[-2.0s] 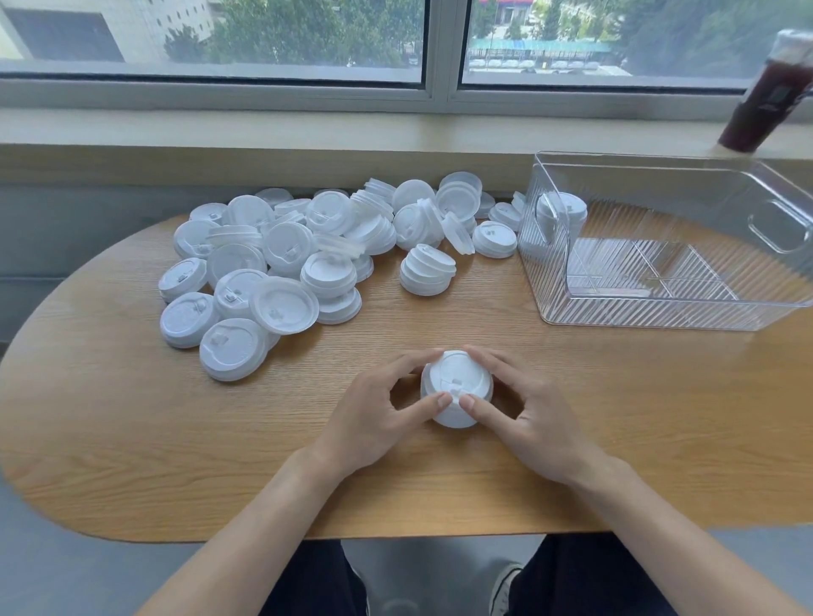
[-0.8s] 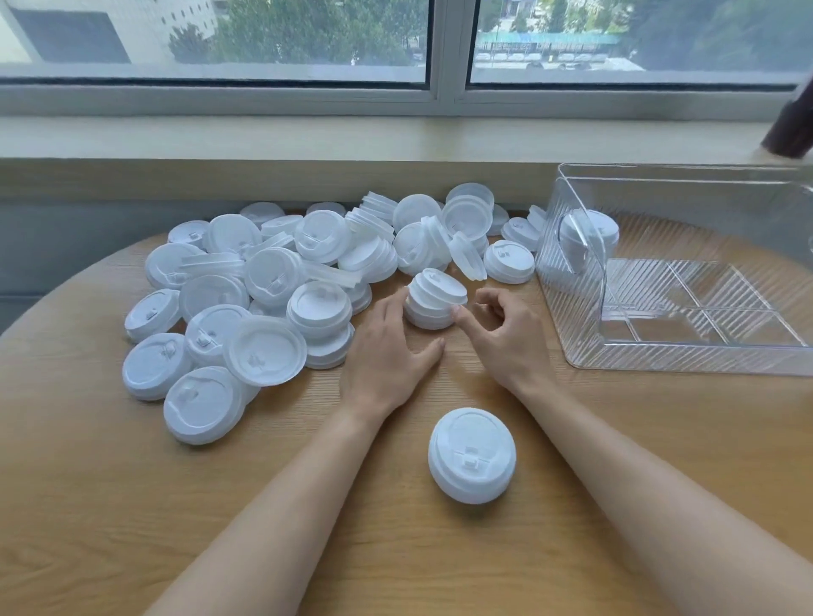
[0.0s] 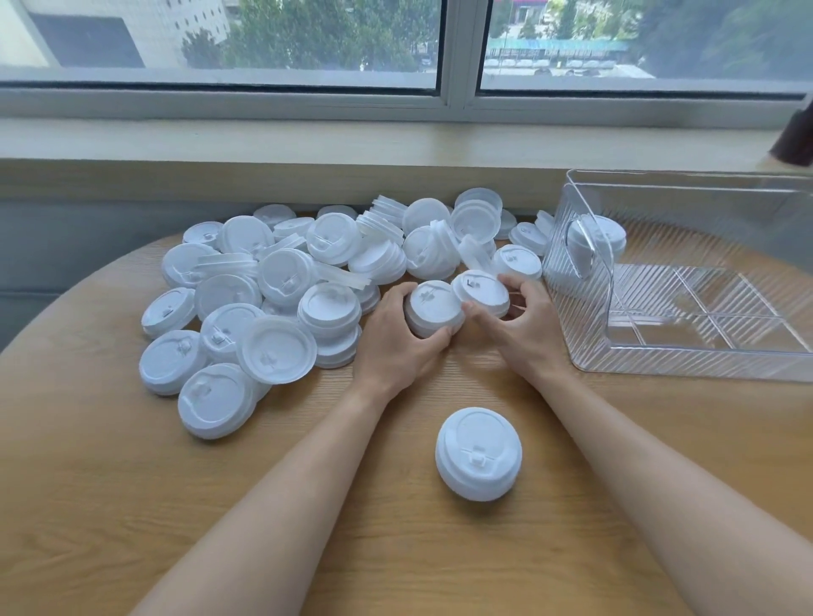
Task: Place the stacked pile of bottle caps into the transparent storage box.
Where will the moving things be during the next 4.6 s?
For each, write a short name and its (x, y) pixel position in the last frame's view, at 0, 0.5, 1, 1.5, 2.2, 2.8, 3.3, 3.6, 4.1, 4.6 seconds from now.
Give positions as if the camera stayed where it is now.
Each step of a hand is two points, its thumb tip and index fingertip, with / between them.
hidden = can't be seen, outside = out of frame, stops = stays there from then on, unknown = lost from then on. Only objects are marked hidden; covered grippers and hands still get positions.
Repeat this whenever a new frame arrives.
stack of white cup lids: (478, 453) (478, 453) (478, 453) (475, 453) (468, 451) (477, 449) (470, 452) (468, 440) stops
few nested white lids: (480, 292) (510, 379) (497, 438) (482, 451) (473, 450) (484, 455) hidden hidden hidden hidden
few nested white lids: (433, 305) (425, 346) (400, 361) (401, 361) (403, 363) (428, 422) (474, 420) (475, 432) stops
few nested white lids: (434, 321) (433, 374) (435, 388) stops
left hand: (452, 329)/(420, 292) (451, 371)/(408, 327) (425, 378)/(383, 339) (426, 376)/(383, 336) (430, 380)/(380, 332) (464, 450)/(407, 373) (461, 438)/(451, 393) (471, 466)/(442, 415) (423, 422)/(430, 414) (409, 381)/(406, 352)
right hand: (466, 307)/(496, 281) (495, 409)/(522, 354) (507, 475)/(503, 393) (476, 501)/(485, 390) (455, 484)/(466, 401) (448, 483)/(488, 394) (508, 427)/(507, 390) (475, 445)/(486, 391) (456, 468)/(488, 393) (457, 472)/(484, 393)

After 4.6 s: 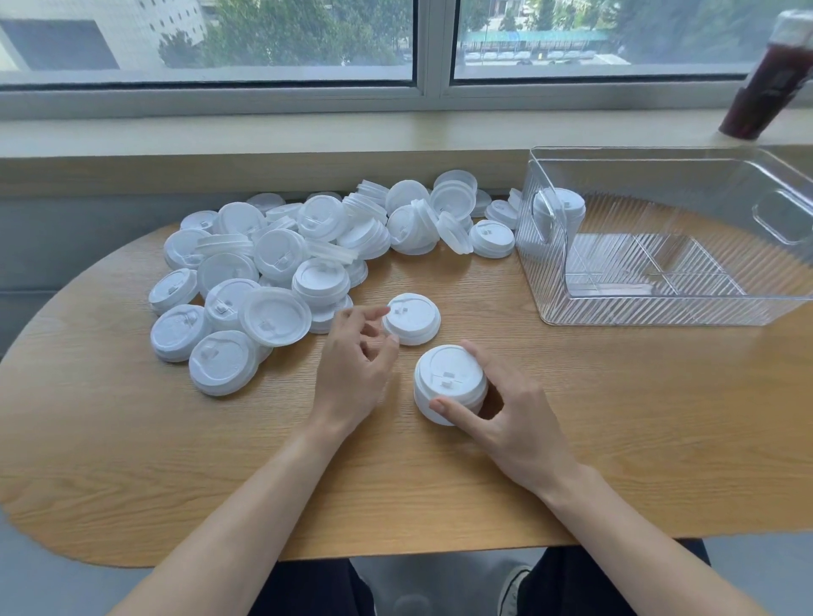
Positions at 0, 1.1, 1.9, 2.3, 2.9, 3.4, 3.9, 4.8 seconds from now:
few nested white lids: (412, 319) (421, 339) (450, 365) (436, 354) (447, 364) (445, 375) hidden hidden
white plastic cup lid: hidden hidden hidden (468, 362) (525, 332) (486, 346) (458, 363) (453, 357)
left hand: (395, 336)/(391, 312) (450, 360)/(406, 312) (451, 398)/(430, 333) (438, 366)/(413, 323) (452, 388)/(435, 330) (464, 402)/(437, 345) (461, 408)/(428, 336) (474, 408)/(431, 335)
right hand: (436, 401)/(460, 342) (429, 401)/(469, 325) (451, 398)/(464, 336) (446, 393)/(466, 330) (510, 358)/(540, 304) (464, 370)/(496, 320) (450, 388)/(462, 317) (419, 376)/(471, 338)

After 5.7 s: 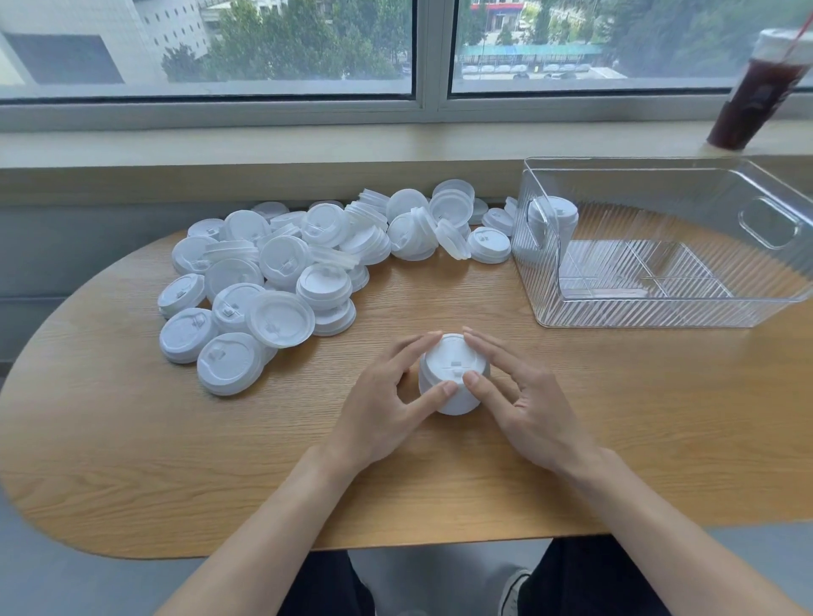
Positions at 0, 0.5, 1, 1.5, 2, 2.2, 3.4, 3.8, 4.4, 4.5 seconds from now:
white plastic cup lid: (409, 235) (409, 235) (409, 235) (409, 235) (411, 227) (412, 227) (395, 332) (390, 347) (439, 354) (450, 361)
white plastic cup lid: (452, 240) (452, 240) (452, 240) (452, 240) (452, 238) (452, 246) (492, 330) (496, 345) (508, 333) (513, 332)
left hand: (453, 383)/(440, 335) (454, 385)/(438, 337) (417, 349)/(411, 324) (412, 299)/(408, 265) (422, 256)/(406, 215) (428, 250)/(399, 210) (427, 346)/(391, 295) (406, 361)/(385, 305) (451, 384)/(422, 327) (463, 394)/(435, 331)
right hand: (465, 376)/(461, 338) (464, 379)/(466, 340) (502, 336)/(494, 315) (468, 285)/(479, 258) (439, 259)/(459, 222) (437, 256)/(462, 220) (461, 341)/(504, 298) (481, 354)/(504, 308) (484, 352)/(517, 312) (487, 347)/(520, 310)

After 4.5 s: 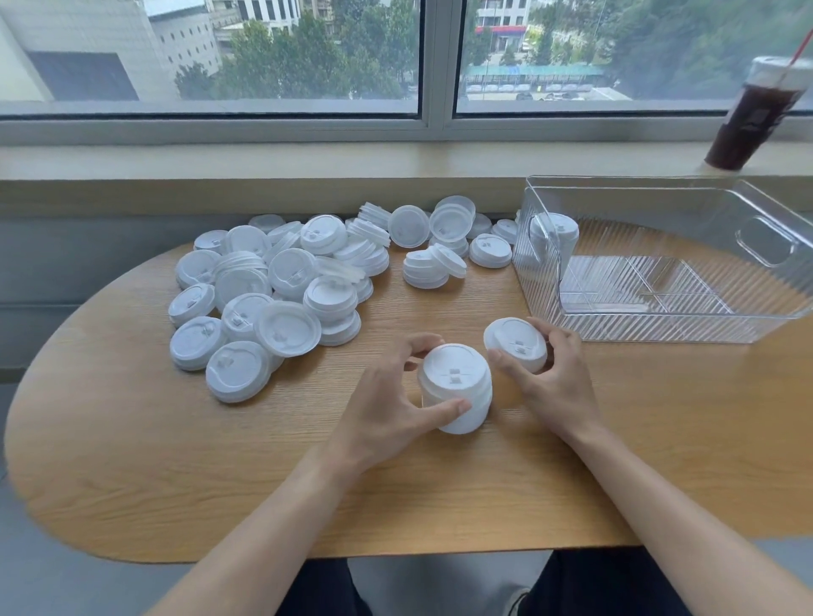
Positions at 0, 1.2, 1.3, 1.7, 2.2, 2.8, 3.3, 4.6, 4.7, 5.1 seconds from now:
white plastic cup lid: (514, 344) (459, 378) (460, 378) (460, 378) (460, 378) (460, 378) (460, 378) hidden hidden hidden
white plastic cup lid: (448, 260) (448, 260) (448, 260) (448, 260) (448, 260) (455, 255) (480, 305) (457, 370) stops
few nested white lids: (423, 265) (423, 265) (423, 265) (423, 265) (423, 265) (426, 269) (426, 306) (426, 315) stops
left hand: (465, 404)/(439, 342) (457, 416)/(442, 353) (458, 416)/(445, 352) (409, 385)/(419, 344) (422, 297)/(411, 264) (440, 278)/(408, 250) (448, 330)/(414, 293) (494, 398)/(444, 343) (497, 403)/(445, 347) (493, 395)/(442, 335)
right hand: (489, 359)/(522, 323) (427, 400)/(459, 349) (426, 401)/(460, 350) (489, 338)/(489, 325) (451, 277)/(472, 269) (439, 263)/(468, 253) (472, 315)/(485, 296) (482, 413)/(481, 344) (494, 403)/(489, 343) (514, 360)/(494, 333)

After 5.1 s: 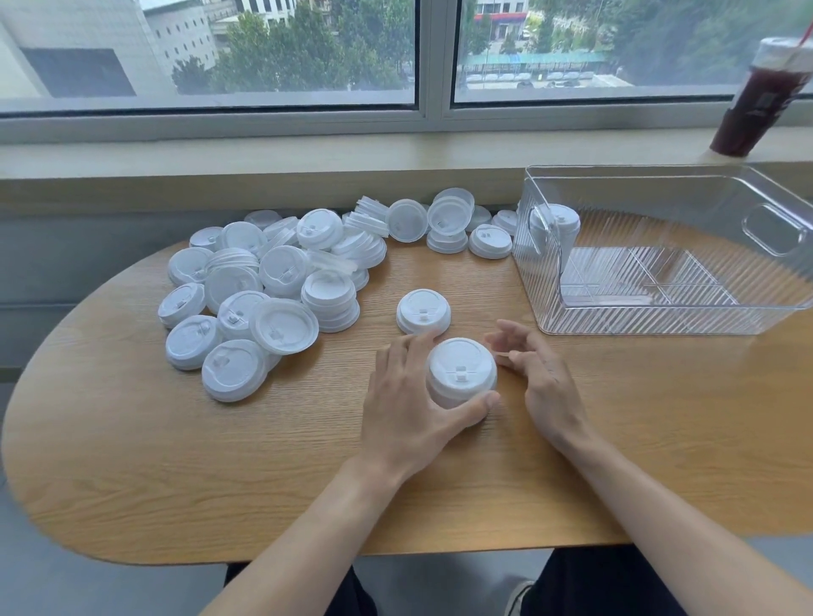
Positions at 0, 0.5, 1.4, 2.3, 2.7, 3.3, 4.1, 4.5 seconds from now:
few nested white lids: (423, 310) (424, 310) (400, 305) (454, 369) hidden hidden hidden hidden
few nested white lids: (423, 324) (423, 324) (462, 312) (469, 349) (460, 362) stops
left hand: (492, 392)/(440, 331) (434, 338)/(406, 290) (415, 322)/(381, 291) (480, 401)/(446, 334) (463, 402)/(439, 339) (466, 399)/(442, 338) (459, 383)/(445, 336) (459, 387)/(448, 336)
right hand: (514, 356)/(493, 328) (450, 341)/(463, 306) (447, 337)/(472, 296) (442, 370)/(478, 318) (429, 388)/(462, 333) (445, 394)/(464, 329) (476, 381)/(474, 341) (472, 388)/(474, 346)

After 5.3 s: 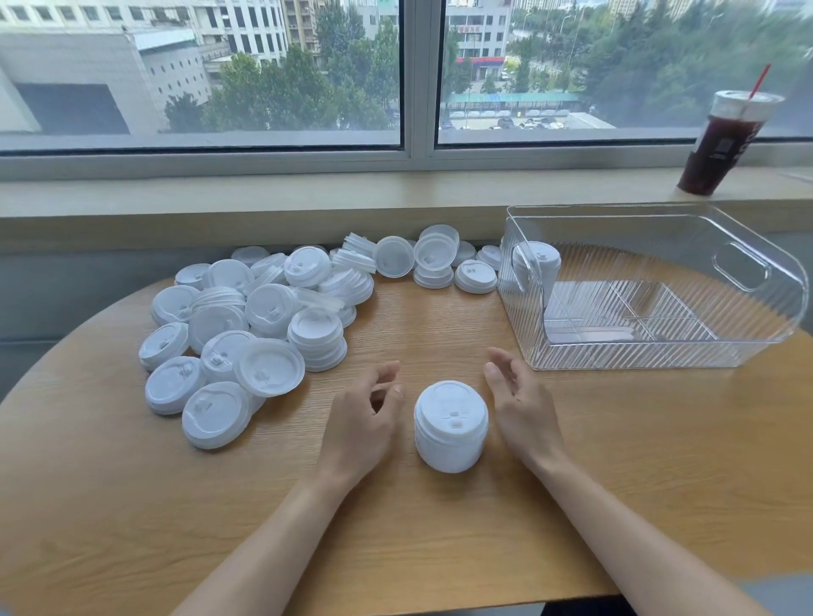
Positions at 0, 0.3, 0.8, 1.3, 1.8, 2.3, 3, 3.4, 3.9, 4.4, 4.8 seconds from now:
few nested white lids: (433, 277) (433, 277) (433, 277) (430, 276) (425, 285) (416, 329) (393, 370) (418, 375) (450, 398) (449, 412) (449, 412)
few nested white lids: (475, 273) (475, 273) (475, 273) (466, 267) (462, 269) (465, 310) (484, 370) (454, 401) hidden hidden hidden
white plastic cup lid: (433, 251) (433, 251) (433, 251) (433, 251) (429, 258) (424, 287) stops
left hand: (396, 387)/(400, 364) (416, 353)/(406, 322) (439, 293)/(405, 269) (444, 278)/(412, 257) (442, 288)/(409, 271) (436, 335)/(400, 314) (407, 394)/(376, 354) (420, 405)/(398, 363) (443, 410)/(430, 362) (429, 340)/(399, 300) (437, 305)/(408, 267)
right hand: (487, 367)/(482, 350) (466, 337)/(476, 316) (452, 292)/(476, 273) (455, 275)/(482, 260) (447, 274)/(479, 257) (443, 319)/(478, 296) (485, 400)/(494, 354) (457, 432)/(453, 374) (497, 385)/(495, 352) (448, 322)/(484, 299) (445, 306)/(477, 291)

